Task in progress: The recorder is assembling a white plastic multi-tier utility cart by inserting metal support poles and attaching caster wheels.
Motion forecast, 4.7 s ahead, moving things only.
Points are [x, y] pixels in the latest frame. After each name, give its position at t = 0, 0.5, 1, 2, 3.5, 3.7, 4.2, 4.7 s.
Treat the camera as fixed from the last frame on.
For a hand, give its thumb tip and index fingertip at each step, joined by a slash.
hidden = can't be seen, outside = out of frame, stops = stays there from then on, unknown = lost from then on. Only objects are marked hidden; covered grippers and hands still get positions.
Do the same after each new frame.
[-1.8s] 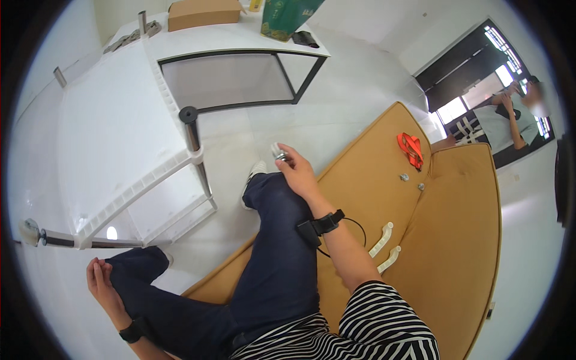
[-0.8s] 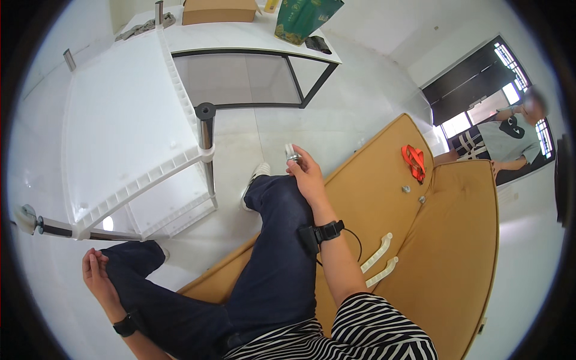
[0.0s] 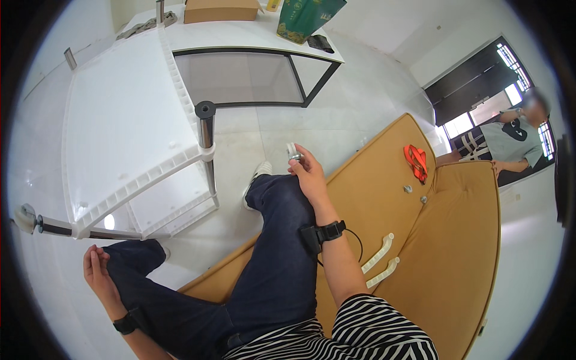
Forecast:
white plastic multi-tier cart: [131, 144] [131, 144] [131, 144] [128, 154] [100, 181] [137, 151] [98, 162] [98, 162]
white caster wheel with metal bracket: [293, 153] [292, 152] [170, 245] [90, 323] hidden hidden [184, 98] [202, 72]
left hand: [92, 254]/[94, 245] [99, 253]/[103, 249] [184, 252]/[175, 226] [108, 331]/[89, 315] unknown
right hand: [291, 161]/[294, 146] [290, 161]/[293, 145] [185, 246]/[175, 235] [197, 138]/[194, 117] [179, 138]/[176, 107] [207, 134]/[203, 106] [222, 125]/[215, 103] [209, 107]/[201, 96]

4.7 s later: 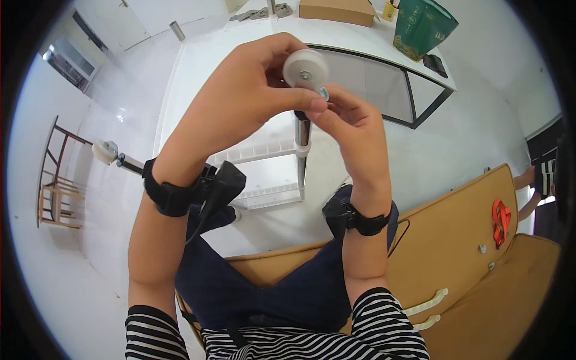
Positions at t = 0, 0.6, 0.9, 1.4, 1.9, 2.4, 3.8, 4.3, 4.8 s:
left hand: [318, 104]/[313, 72] [315, 104]/[302, 60] [311, 103]/[301, 53] [308, 103]/[302, 58] [313, 100]/[304, 52] [315, 107]/[303, 59] [312, 103]/[296, 58] [311, 102]/[294, 57] [307, 105]/[290, 59]

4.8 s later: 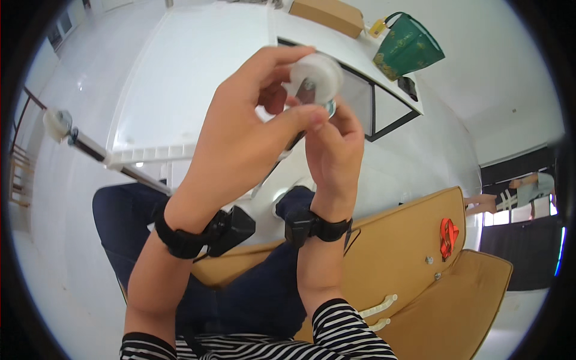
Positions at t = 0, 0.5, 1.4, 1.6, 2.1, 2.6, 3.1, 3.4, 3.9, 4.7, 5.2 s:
white plastic multi-tier cart: [184, 108] [184, 108] [184, 108] [184, 108] [184, 108] [184, 108] [184, 108] [184, 108] [184, 108] [184, 108] [207, 121]
white caster wheel with metal bracket: [315, 82] [318, 73] [292, 77] [291, 77] [285, 75] [282, 74] stops
left hand: [314, 112]/[306, 57] [317, 111]/[310, 55] [311, 110]/[299, 52] [313, 109]/[298, 52] [310, 111]/[295, 53] [314, 111]/[298, 53] [314, 109]/[299, 53] [308, 109]/[291, 58] [317, 109]/[300, 69] [144, 199]/[142, 189] [106, 155]/[96, 144]
right hand: [308, 117]/[309, 105] [306, 116]/[313, 106] [298, 120]/[310, 106] [298, 118]/[305, 102] [299, 119]/[308, 108] [302, 122]/[307, 110] [308, 123]/[307, 107] [285, 122]/[297, 111] [304, 123]/[304, 107] [323, 102]/[311, 95] [263, 115]/[249, 125]

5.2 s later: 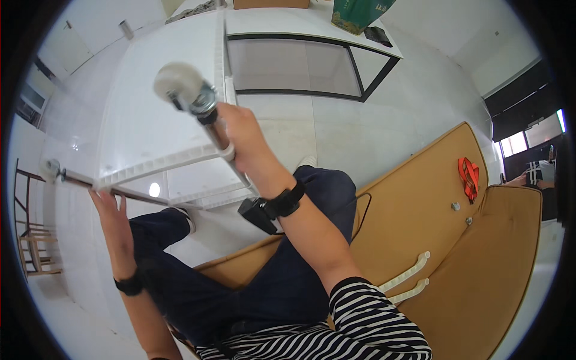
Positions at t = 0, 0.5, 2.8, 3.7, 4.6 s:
white plastic multi-tier cart: [162, 130] [201, 117] [184, 103] [184, 103] [190, 110]
white caster wheel with metal bracket: [455, 206] [455, 206] [432, 235] [356, 137] [346, 31]
left hand: [101, 190]/[93, 186] [91, 155]/[100, 145] [110, 207]/[109, 200] [160, 239]/[164, 237] [148, 153]/[168, 149]
right hand: [216, 107]/[209, 121] [136, 202]/[147, 194] [431, 234]/[433, 234] [353, 129]/[349, 119] [317, 40]/[316, 26]

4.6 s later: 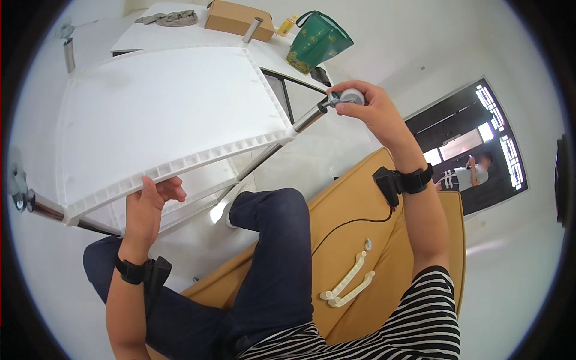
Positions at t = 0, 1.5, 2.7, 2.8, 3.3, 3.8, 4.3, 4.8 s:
white plastic multi-tier cart: [171, 130] [184, 128] [167, 165] [165, 161] [166, 138] [174, 135] [151, 154] [178, 173]
white caster wheel with metal bracket: [347, 98] [330, 97] hidden hidden [339, 86] [349, 81] [344, 99] [346, 83]
left hand: [153, 175]/[171, 172] [170, 226]/[168, 220] outside outside [97, 338]/[102, 338] outside outside outside
right hand: [339, 106]/[335, 93] [322, 99]/[321, 89] [341, 87]/[325, 86] [342, 85]/[326, 87] [341, 84]/[326, 87] [348, 80]/[331, 83] [342, 101]/[327, 89] [341, 81]/[322, 78]

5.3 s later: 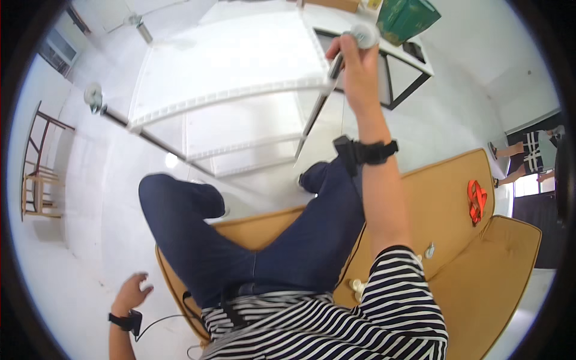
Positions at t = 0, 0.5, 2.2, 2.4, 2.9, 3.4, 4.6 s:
white plastic multi-tier cart: [234, 81] [245, 46] stops
white caster wheel with metal bracket: [362, 36] [362, 42] [349, 41] stops
left hand: [150, 288]/[146, 276] [327, 64]/[324, 41] [340, 54]/[345, 29] [341, 54]/[346, 30] [340, 55]/[347, 30] [339, 55]/[346, 31] [344, 54]/[347, 32]
right hand: [349, 36]/[345, 38] [348, 54]/[351, 37] [348, 53]/[360, 31] [346, 52]/[357, 31] [357, 52]/[363, 38] [362, 51]/[363, 46] [347, 51]/[346, 42]

